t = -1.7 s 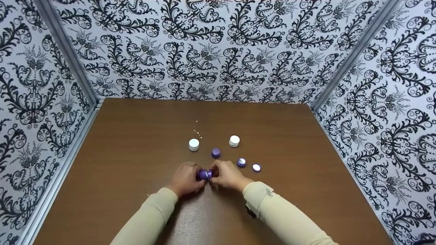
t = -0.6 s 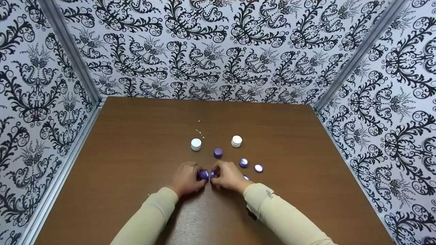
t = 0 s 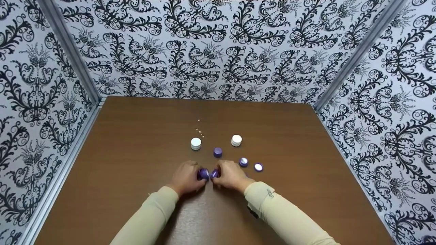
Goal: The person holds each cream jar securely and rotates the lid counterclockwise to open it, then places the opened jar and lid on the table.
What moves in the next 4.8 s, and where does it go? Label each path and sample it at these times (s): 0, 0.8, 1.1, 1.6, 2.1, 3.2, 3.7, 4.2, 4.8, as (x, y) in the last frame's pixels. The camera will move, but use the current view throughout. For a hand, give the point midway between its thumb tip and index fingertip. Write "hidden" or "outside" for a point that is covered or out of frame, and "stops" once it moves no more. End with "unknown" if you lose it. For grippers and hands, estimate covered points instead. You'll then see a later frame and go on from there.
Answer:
left hand: (205, 178) (205, 178) (206, 178) (207, 177) (207, 177) (206, 176) (206, 177) (202, 171) (209, 159)

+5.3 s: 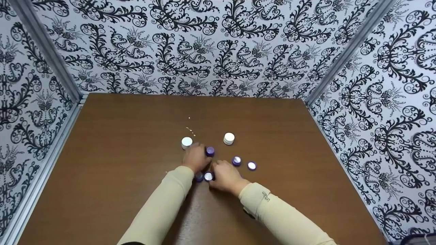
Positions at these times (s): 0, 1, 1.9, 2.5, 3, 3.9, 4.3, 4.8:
purple cream jar: (210, 152) (204, 154) (192, 161) (195, 160) (201, 161) stops
purple jar lid with white liner: (211, 150) (204, 152) (194, 159) (197, 158) (203, 159) (207, 162) stops
left hand: (208, 156) (205, 157) (195, 163) (198, 162) (204, 164) (205, 168) stops
right hand: (214, 180) (214, 180) (214, 180) (212, 165) (207, 161) stops

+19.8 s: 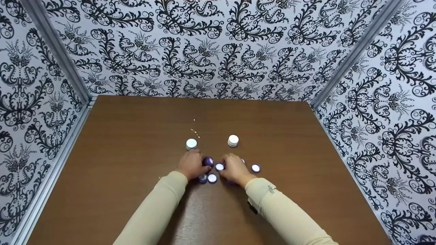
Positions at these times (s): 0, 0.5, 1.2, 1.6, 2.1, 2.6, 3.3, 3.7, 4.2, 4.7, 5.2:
left hand: (207, 168) (208, 168) (209, 167) (210, 167) (211, 166) (210, 160) (212, 157) (219, 149) (230, 145) stops
right hand: (222, 170) (223, 169) (223, 169) (223, 169) (222, 169) (223, 169) (224, 170) (227, 169) (241, 168) (245, 166) (247, 160)

